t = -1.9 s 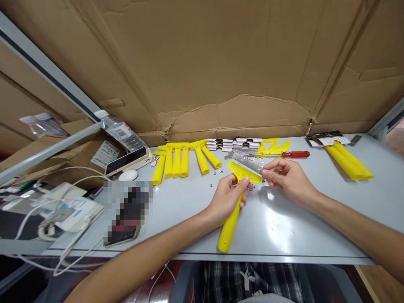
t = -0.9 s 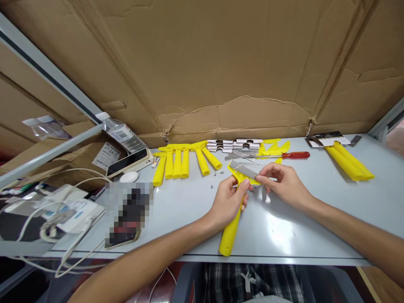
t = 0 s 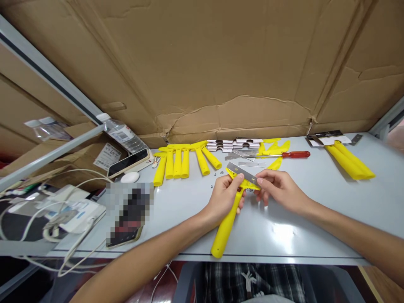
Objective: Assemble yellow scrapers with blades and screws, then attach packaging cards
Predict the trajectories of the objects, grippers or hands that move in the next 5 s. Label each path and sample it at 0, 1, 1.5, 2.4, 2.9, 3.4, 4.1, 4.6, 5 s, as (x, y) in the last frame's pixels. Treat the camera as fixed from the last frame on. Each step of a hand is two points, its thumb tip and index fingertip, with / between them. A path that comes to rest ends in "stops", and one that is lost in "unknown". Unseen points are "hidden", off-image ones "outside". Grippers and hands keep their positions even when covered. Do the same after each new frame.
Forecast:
yellow scraper handle: (230, 215) (230, 217) (226, 208) (224, 208) (224, 208) (225, 210) (231, 217) (234, 217) (241, 219)
metal scraper blade: (243, 173) (244, 175) (237, 169) (237, 169) (236, 169) (238, 169) (245, 176) stops
yellow plastic clamp plate: (274, 165) (274, 165) (274, 165) (272, 169) (271, 167) (268, 174) (268, 197) stops
left hand: (247, 172)/(245, 189) (250, 176)/(247, 191) (240, 169)/(238, 182) (240, 169)/(236, 182) (239, 168)/(236, 181) (239, 170)/(238, 184) (247, 174)/(244, 187) (241, 172)/(239, 182) (243, 174)/(241, 182)
right hand: (254, 180)/(254, 184) (250, 188)/(261, 201) (277, 156)/(277, 163) (276, 167)/(272, 166) (276, 166)/(274, 166) (273, 168)/(268, 169) (256, 190)/(266, 195) (256, 189)/(265, 195) (258, 186)/(267, 193)

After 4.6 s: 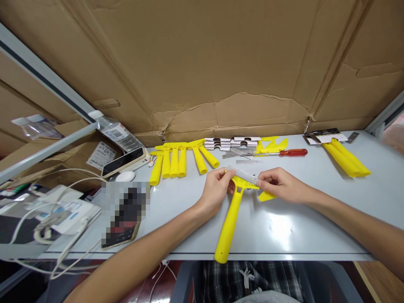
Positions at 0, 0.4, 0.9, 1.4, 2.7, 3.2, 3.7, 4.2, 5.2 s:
yellow scraper handle: (232, 215) (239, 217) (233, 217) (235, 216) (240, 212) (242, 206) stops
metal scraper blade: (243, 174) (244, 174) (241, 175) (244, 175) (246, 170) stops
yellow plastic clamp plate: (267, 196) (268, 194) (266, 197) (267, 196) (268, 191) (270, 186) (270, 186) (273, 176) (277, 153)
left hand: (238, 170)/(237, 181) (240, 172)/(239, 180) (243, 178)/(240, 187) (242, 176)/(239, 184) (237, 169)/(237, 178) (250, 182)/(249, 174) stops
right hand: (254, 187)/(263, 193) (255, 185)/(264, 191) (253, 188)/(262, 195) (255, 187)/(263, 193) (257, 180)/(267, 188) (260, 177)/(264, 183) (259, 178)/(263, 183) (263, 163)/(262, 170) (273, 157)/(280, 147)

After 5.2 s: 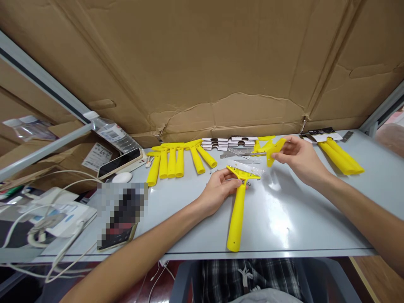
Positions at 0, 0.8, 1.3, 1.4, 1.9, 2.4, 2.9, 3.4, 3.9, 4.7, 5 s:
yellow scraper handle: (239, 206) (239, 205) (238, 205) (238, 206) (241, 208) (243, 211) stops
yellow plastic clamp plate: (273, 152) (264, 149) (266, 154) (265, 154) (255, 165) (249, 173) (250, 171) (247, 172) stops
right hand: (270, 156)/(276, 146) (268, 153)/(266, 146) (266, 157)/(268, 153) (265, 157)/(268, 154) (257, 165)/(259, 159) (254, 170)/(255, 170) (255, 169)/(255, 169) (254, 171)/(254, 171) (253, 174)/(251, 175) stops

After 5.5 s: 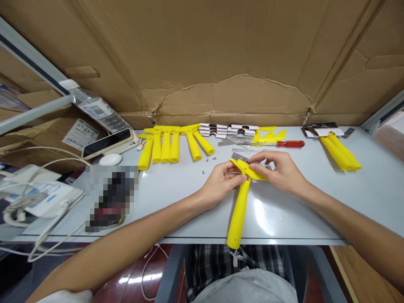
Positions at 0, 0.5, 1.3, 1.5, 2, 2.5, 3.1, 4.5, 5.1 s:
yellow scraper handle: (241, 203) (241, 204) (240, 208) (240, 208) (246, 210) (250, 204) (250, 198) (256, 199) (257, 200)
yellow plastic clamp plate: (251, 171) (250, 171) (247, 175) (247, 175) (249, 177) (255, 174) (259, 159) (249, 164) (248, 165)
left hand: (250, 177)/(251, 168) (250, 177)/(250, 169) (241, 162)/(244, 172) (241, 162)/(242, 169) (241, 165)/(242, 172) (239, 163)/(241, 167) (235, 160)/(239, 163) (241, 160)/(243, 163) (239, 163)/(236, 155)
right hand: (251, 165)/(248, 163) (251, 165)/(246, 164) (249, 169)/(242, 169) (249, 170)/(242, 169) (250, 172)/(244, 171) (255, 158)/(252, 153) (270, 159)/(269, 149) (261, 160)/(258, 160) (257, 163)/(259, 169)

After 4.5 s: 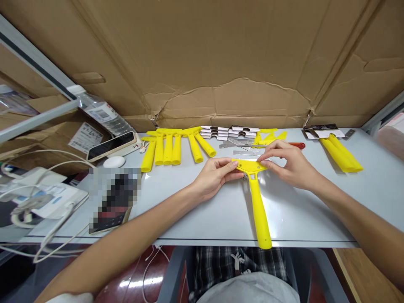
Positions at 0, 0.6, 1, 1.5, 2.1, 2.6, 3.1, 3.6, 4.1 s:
yellow scraper handle: (258, 201) (259, 201) (244, 197) (223, 200) (223, 204) (222, 204) (221, 204) (222, 203) (223, 208)
metal scraper blade: (247, 157) (248, 158) (244, 155) (243, 162) (245, 165) (246, 165) (245, 165) (246, 164) (253, 174)
yellow plastic clamp plate: (250, 166) (249, 167) (242, 163) (239, 168) (242, 171) (243, 172) (242, 171) (243, 170) (248, 178)
left hand: (242, 162)/(244, 165) (240, 165)/(237, 157) (247, 168)/(250, 172) (243, 168)/(242, 179) (246, 173)/(243, 186) (244, 173)/(244, 184) (244, 173)/(243, 186) (245, 173)/(243, 187) (249, 180)/(246, 195)
right hand: (262, 162)/(259, 162) (258, 165)/(260, 171) (254, 164)/(254, 169) (246, 175)/(248, 179) (248, 175)/(248, 180) (250, 172)/(251, 172) (250, 173)/(250, 175) (251, 172)/(251, 175) (250, 175)/(254, 181)

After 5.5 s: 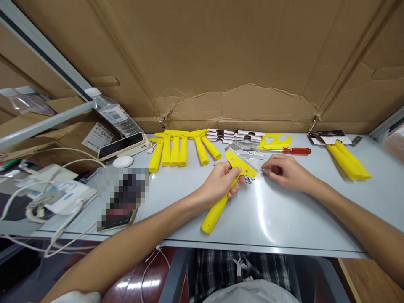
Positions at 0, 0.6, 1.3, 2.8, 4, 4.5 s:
yellow scraper handle: (223, 197) (221, 193) (221, 193) (224, 208) (228, 210) (227, 209)
metal scraper blade: (244, 158) (241, 156) (244, 156) (255, 176) hidden hidden
yellow plastic clamp plate: (241, 164) (238, 161) (240, 162) (250, 180) stops
small metal screw: hidden hidden hidden (264, 169) (253, 178) (251, 176)
left hand: (242, 169)/(242, 180) (239, 165)/(240, 176) (240, 166)/(241, 175) (251, 186)/(249, 196) (257, 191)/(254, 198) (258, 186)/(253, 197)
right hand: (267, 173)/(262, 171) (264, 175)/(258, 173) (256, 180)/(252, 179) (266, 170)/(266, 171) (257, 180)/(255, 181) (254, 177)/(253, 177)

